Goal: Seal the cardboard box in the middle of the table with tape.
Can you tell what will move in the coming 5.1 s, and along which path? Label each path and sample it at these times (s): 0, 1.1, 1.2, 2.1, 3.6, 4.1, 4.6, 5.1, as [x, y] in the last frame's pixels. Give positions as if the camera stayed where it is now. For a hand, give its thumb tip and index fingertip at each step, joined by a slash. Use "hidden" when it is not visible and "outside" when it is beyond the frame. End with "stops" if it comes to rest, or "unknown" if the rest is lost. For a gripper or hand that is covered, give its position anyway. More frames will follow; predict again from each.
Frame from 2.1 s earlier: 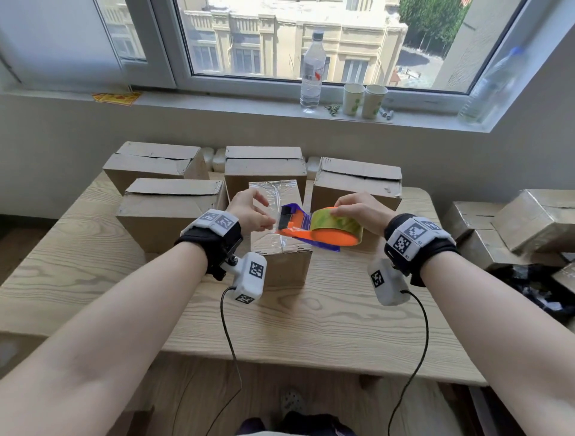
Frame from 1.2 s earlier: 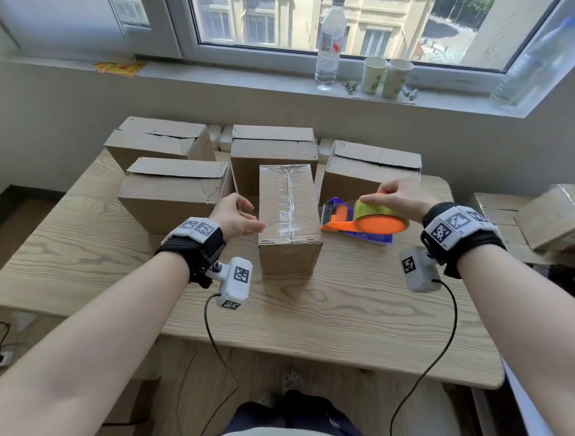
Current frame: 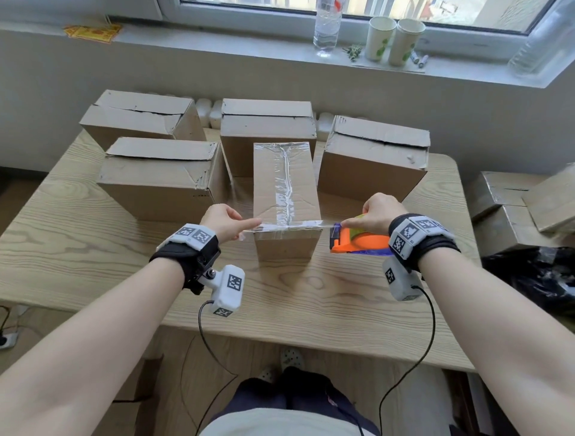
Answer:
orange and purple tape dispenser: [363, 239] [391, 248] [398, 248] [441, 250] [419, 257] [430, 224] [388, 261] [353, 264]
left hand: [261, 220]/[241, 221] [330, 246]/[324, 216] [327, 249]/[323, 218] [325, 249]/[329, 214] [328, 255]/[331, 214] [325, 258]/[331, 218] [294, 243]/[289, 206] [275, 243]/[254, 213]
right hand: [341, 223]/[370, 228] [361, 215]/[363, 225] [361, 219]/[371, 231] [388, 218]/[411, 229] [381, 227]/[408, 238] [391, 201]/[418, 217] [370, 245]/[379, 257] [342, 273]/[354, 281]

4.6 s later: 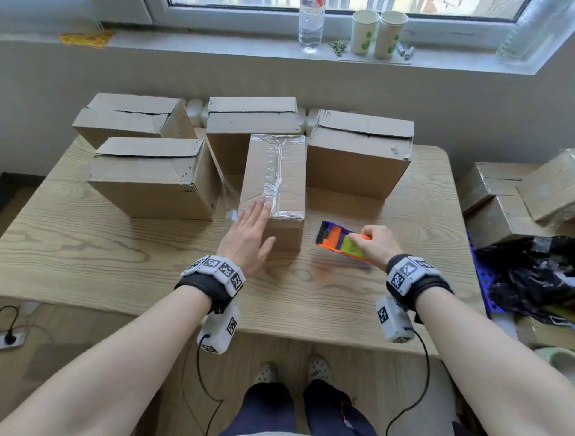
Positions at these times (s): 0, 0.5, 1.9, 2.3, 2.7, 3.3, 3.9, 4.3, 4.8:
orange and purple tape dispenser: [346, 243] [336, 252] [329, 264] stops
cardboard box with clear tape: [275, 191] [275, 191] [269, 189] [268, 189] [269, 189] [269, 186] [263, 190] [248, 186] [247, 188]
left hand: [272, 234]/[267, 198] [255, 235]/[234, 207] [252, 219]/[247, 208] [231, 219]/[247, 207] [244, 217]/[249, 206] [247, 214]/[250, 205] [243, 209]/[236, 199] [258, 223]/[247, 186] [252, 230]/[240, 193]
right hand: [350, 235]/[359, 246] [324, 264]/[336, 271] [294, 222]/[304, 208] [314, 227]/[303, 211] [298, 221]/[302, 209] [274, 236]/[262, 199] [281, 211]/[292, 197] [265, 203]/[268, 182] [262, 184]/[261, 164]

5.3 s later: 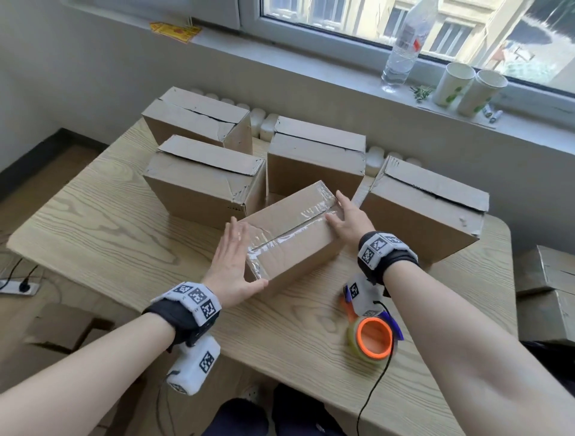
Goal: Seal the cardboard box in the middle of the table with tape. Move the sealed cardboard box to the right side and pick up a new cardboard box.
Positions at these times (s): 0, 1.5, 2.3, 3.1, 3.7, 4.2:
cardboard box with clear tape: [291, 236] [456, 279] [451, 275] stops
cardboard box with a scuff mark: [422, 209] [422, 209] [422, 209] [447, 179] [395, 176] [282, 271]
left hand: [272, 280]/[244, 221] [397, 246]/[402, 225] [370, 189]/[366, 183] [384, 175]/[381, 168] [311, 151]/[308, 145] [223, 251]/[221, 243]
right hand: [327, 214]/[336, 192] [522, 307]/[528, 288] [500, 221]/[513, 212] [493, 213]/[505, 188] [467, 209]/[502, 175] [341, 296]/[362, 268]

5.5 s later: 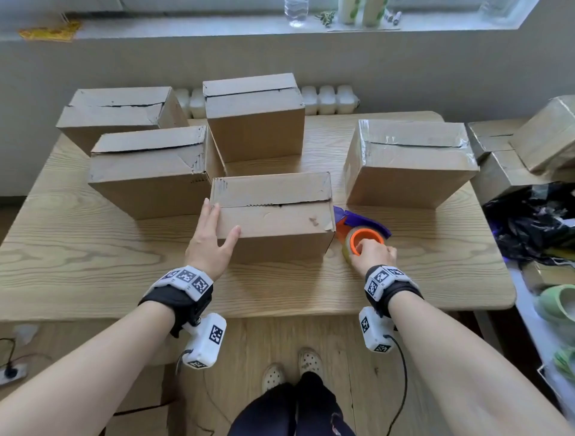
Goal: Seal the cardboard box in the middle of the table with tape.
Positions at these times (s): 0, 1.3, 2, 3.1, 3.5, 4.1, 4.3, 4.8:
orange and purple tape dispenser: [361, 234] [299, 171] [297, 180] [392, 192] [391, 209] [369, 211] [366, 215] [356, 221]
left hand: [236, 228]/[217, 203] [261, 160]/[261, 164] [233, 172]/[233, 169] [217, 178]/[214, 176] [195, 194]/[194, 195] [193, 202]/[194, 204] [198, 206]/[199, 208] [215, 208]/[213, 210]
right hand: [353, 251]/[357, 249] [309, 161]/[309, 165] [303, 162]/[305, 166] [388, 164]/[406, 170] [366, 185]/[390, 191] [346, 190]/[370, 191] [343, 193]/[367, 195] [331, 197]/[355, 201]

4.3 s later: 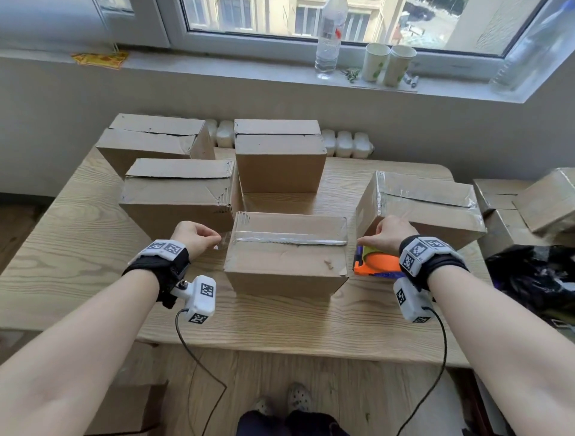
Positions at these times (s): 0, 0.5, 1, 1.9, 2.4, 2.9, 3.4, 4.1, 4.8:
orange and purple tape dispenser: [377, 263] [367, 267] [366, 268] [362, 268] [361, 271] [389, 283] [421, 302] [410, 279] [403, 276]
left hand: [220, 237]/[220, 239] [234, 239]/[231, 240] [227, 226]/[224, 217] [333, 275]/[327, 237] [358, 277]/[350, 239] [350, 282]/[353, 245] [348, 283]/[352, 246] stops
right hand: [358, 239]/[381, 244] [345, 241]/[369, 248] [347, 241]/[369, 249] [347, 243]/[364, 250] [347, 242]/[363, 252] [375, 255]/[399, 269] [408, 269]/[430, 288] [412, 254]/[442, 270] [407, 255]/[434, 271]

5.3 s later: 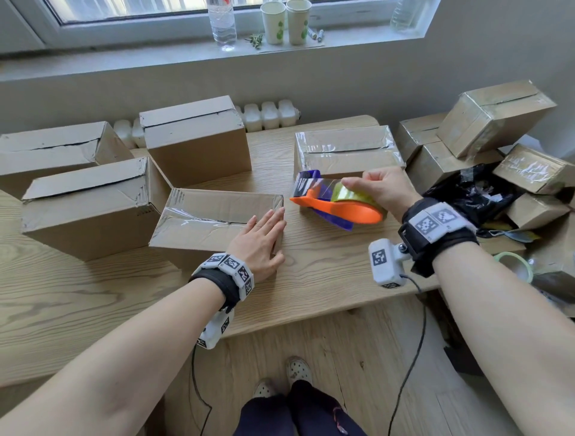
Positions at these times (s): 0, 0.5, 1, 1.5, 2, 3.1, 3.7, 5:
orange and purple tape dispenser: [339, 201] [335, 211] [300, 225] [259, 223] [263, 216] [281, 212] [295, 236] [291, 235]
cardboard box with a scuff mark: [217, 227] [240, 218] [206, 214] [211, 216] stops
left hand: [285, 251]/[287, 221] [270, 270]/[288, 254] [205, 273]/[227, 254] [221, 211]/[232, 207] [222, 207]/[221, 206] [170, 233]/[149, 218] [168, 258]/[150, 251] [197, 234]/[184, 231]
right hand: [342, 180]/[367, 190] [340, 183]/[364, 197] [301, 199]/[327, 209] [245, 209]/[275, 207] [243, 208]/[279, 202] [263, 196]/[289, 199] [263, 218]/[295, 220] [262, 218]/[294, 214]

